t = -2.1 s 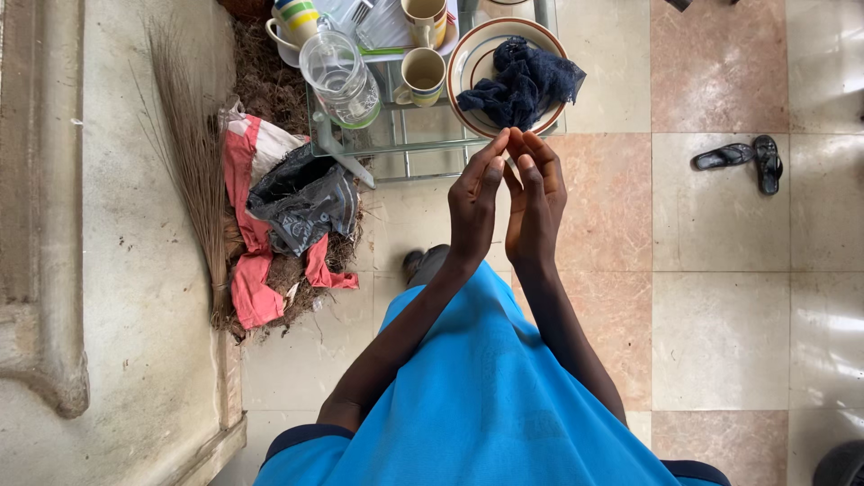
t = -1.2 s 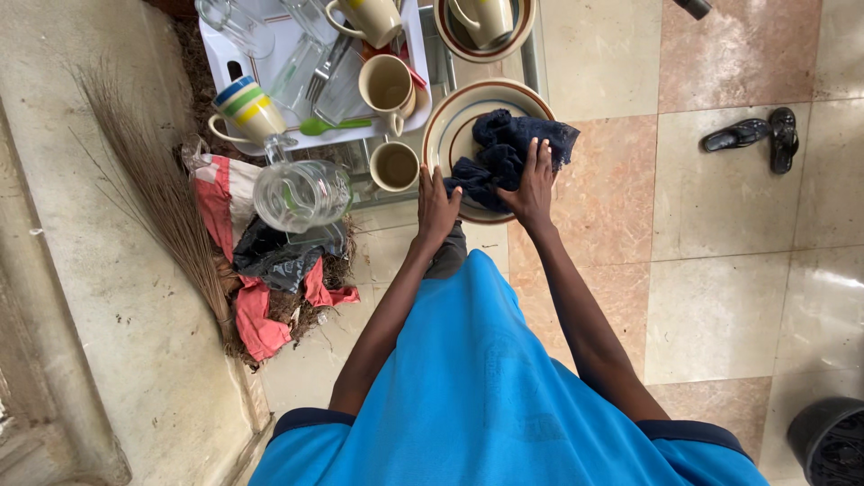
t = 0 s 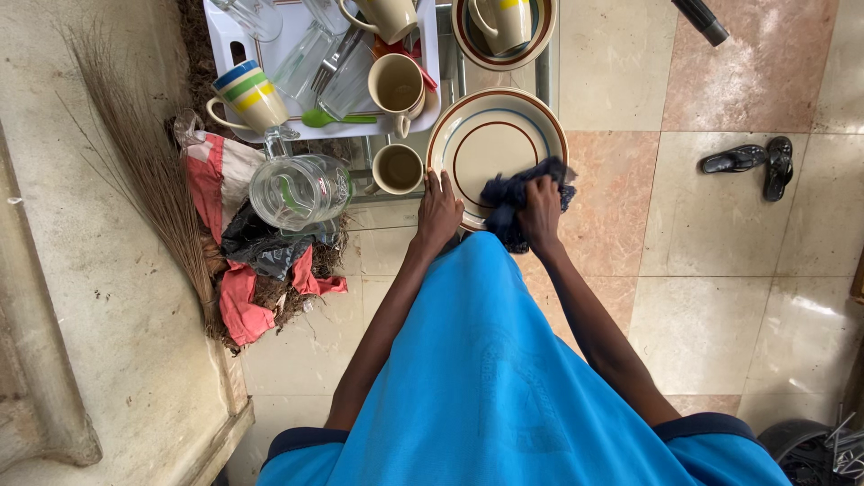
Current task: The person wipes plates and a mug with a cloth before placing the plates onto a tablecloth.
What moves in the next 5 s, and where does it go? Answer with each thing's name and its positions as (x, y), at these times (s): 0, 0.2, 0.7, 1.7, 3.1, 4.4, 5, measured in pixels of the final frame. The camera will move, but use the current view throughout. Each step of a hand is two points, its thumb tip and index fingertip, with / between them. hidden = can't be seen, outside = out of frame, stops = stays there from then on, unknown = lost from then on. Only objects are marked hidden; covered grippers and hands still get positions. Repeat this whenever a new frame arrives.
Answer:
dark blue cloth: (524, 200) (488, 169) (507, 139) (468, 223) (543, 253) (513, 230) (699, 162)
cream plate with brown and blue rings: (495, 159) (495, 162) (489, 160) (487, 174) (499, 192) (521, 227) (560, 199)
left hand: (461, 199)/(441, 169) (458, 206)/(439, 171) (457, 213)/(437, 161) (437, 217)/(436, 173) (501, 247)/(503, 229) (501, 226)/(495, 215) (484, 201)/(477, 232)
right hand: (520, 203)/(518, 188) (494, 164)/(486, 135) (508, 142)/(505, 112) (468, 225)/(476, 203) (526, 248)/(539, 253) (492, 222)/(524, 200) (646, 132)/(626, 120)

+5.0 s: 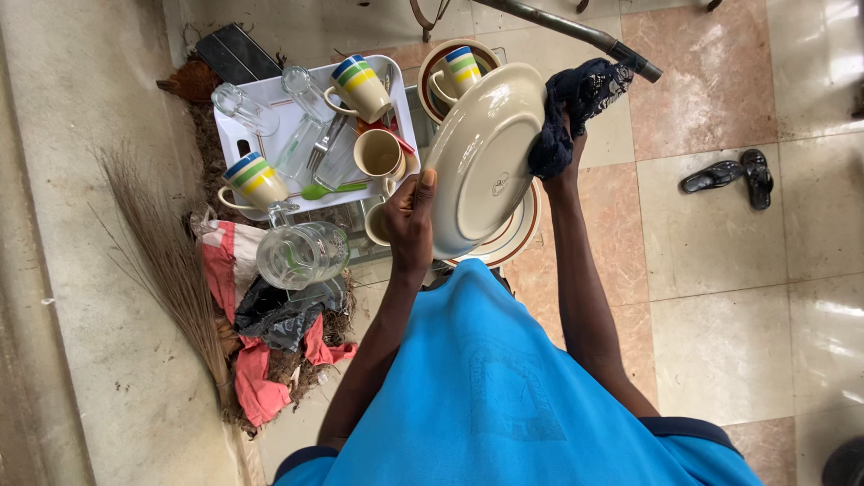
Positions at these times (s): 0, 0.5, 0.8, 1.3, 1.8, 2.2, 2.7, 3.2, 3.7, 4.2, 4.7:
dark blue cloth: (572, 108) (557, 156) (492, 214) (509, 203) (460, 174) (490, 205) (507, 160) (494, 188) stops
cream plate with brown and blue rings: (483, 162) (470, 151) (452, 113) (456, 135) (460, 142) (452, 136) (457, 145) (499, 132) (571, 217) (631, 290) (721, 448)
left hand: (425, 174)/(429, 206) (406, 166)/(420, 190) (389, 144)/(409, 147) (390, 158)/(410, 162) (397, 170)/(416, 181) (386, 163)/(401, 151) (403, 172)/(423, 176) (470, 183)/(474, 182) (581, 289)/(592, 265) (579, 252)/(583, 206) (700, 420)/(719, 327)
right hand: (550, 111)/(536, 109) (538, 160)/(535, 152) (490, 221)/(493, 204) (510, 208)/(514, 167) (471, 207)/(468, 154) (493, 235)/(496, 194) (501, 163)/(517, 132) (514, 166)/(546, 123) (626, 231)/(616, 220) (699, 372)/(679, 338) outside

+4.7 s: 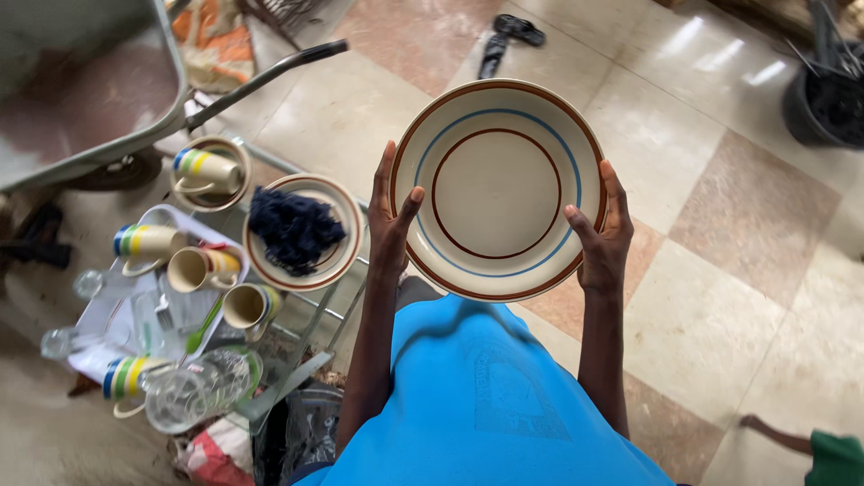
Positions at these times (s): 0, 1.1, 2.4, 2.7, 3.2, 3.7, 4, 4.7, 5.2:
cream plate with brown and blue rings: (495, 190) (665, 376) outside outside outside outside outside outside outside
left hand: (424, 191)/(390, 144) (650, 329)/(659, 292) outside outside outside outside outside outside outside
right hand: (567, 208)/(605, 162) (703, 452)/(753, 455) outside outside outside outside outside outside outside

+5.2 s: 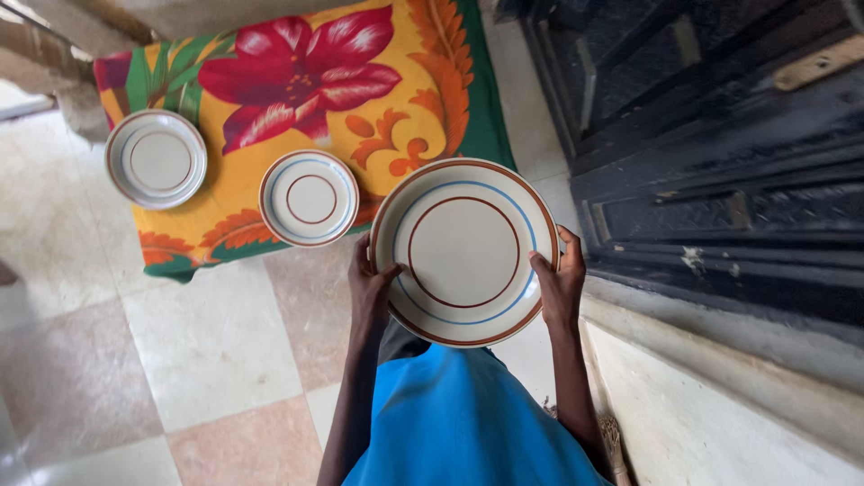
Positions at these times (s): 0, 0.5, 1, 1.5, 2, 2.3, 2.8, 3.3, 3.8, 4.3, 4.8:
cream plate with brown and blue rings: (464, 252) (481, 202) (459, 181) (458, 182) (517, 319) stops
left hand: (400, 267)/(381, 228) (435, 201)/(419, 189) (421, 190)/(408, 183) (428, 198)/(405, 186) (435, 163)/(428, 161) (453, 170)/(459, 157) (635, 250)/(665, 222) outside/(763, 484) outside outside outside
right hand: (534, 253)/(554, 228) (534, 198)/(543, 182) (502, 170)/(507, 156) (497, 170)/(502, 152) (481, 166)/(489, 150) (480, 171)/(482, 155) (685, 280)/(697, 240) outside outside outside outside

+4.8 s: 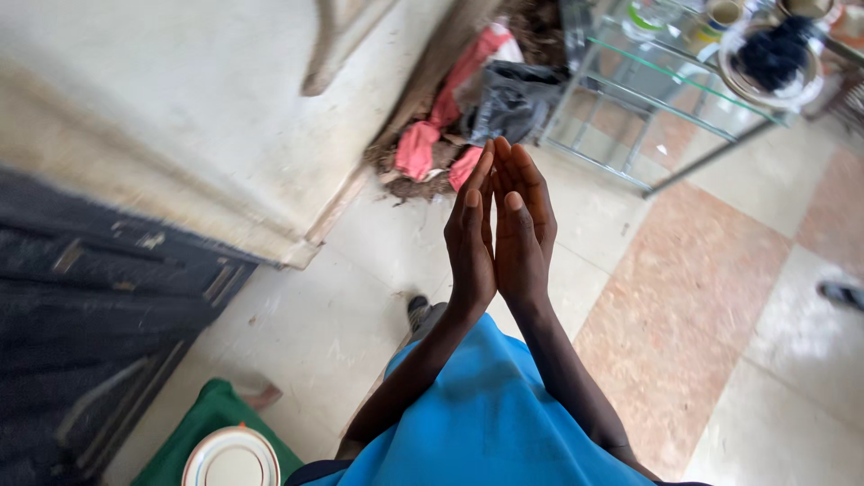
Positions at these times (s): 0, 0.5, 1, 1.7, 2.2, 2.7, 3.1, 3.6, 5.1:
dark blue cloth: (775, 54) (775, 54) (775, 54) (775, 54) (775, 54) (775, 54) (775, 54) (806, 137) (776, 179)
cream plate with brown and blue rings: (771, 63) (771, 63) (771, 63) (771, 63) (771, 63) (771, 63) (771, 63) (771, 63) (795, 149)
left hand: (472, 191)/(485, 149) (676, 162)/(696, 135) (754, 123)/(776, 115) outside outside outside outside (792, 148)/(772, 150) (727, 208)/(728, 159)
right hand: (513, 197)/(516, 147) (709, 184)/(723, 145) (775, 151)/(797, 129) outside outside outside outside (816, 141)/(854, 131) (761, 177)/(759, 166)

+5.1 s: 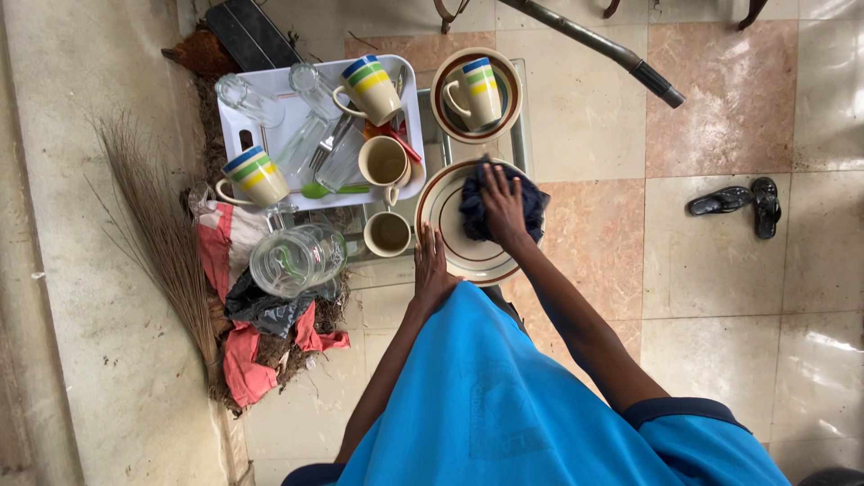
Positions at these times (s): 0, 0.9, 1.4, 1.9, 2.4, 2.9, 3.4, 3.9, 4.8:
dark blue cloth: (502, 207) (486, 180) (453, 209) (482, 237) (490, 179) (495, 232) (442, 206) (499, 204) (545, 260)
cream plate with brown and blue rings: (477, 220) (466, 204) (467, 202) (472, 194) (470, 192) (471, 188) (473, 189) (471, 191) (486, 226)
left hand: (469, 279)/(435, 225) (435, 241)/(407, 217) (443, 238)/(408, 202) (452, 241)/(409, 204) (450, 254)/(413, 211) (450, 249)/(412, 210) (443, 233)/(413, 206) (433, 220)/(419, 207) (490, 268)/(503, 242)
right hand: (489, 204)/(482, 188) (477, 180)/(487, 138) (436, 227)/(429, 194) (467, 264)/(456, 239) (479, 195)/(467, 167) (490, 232)/(492, 217) (445, 202)/(438, 183) (515, 184)/(532, 164) (533, 253)/(551, 241)

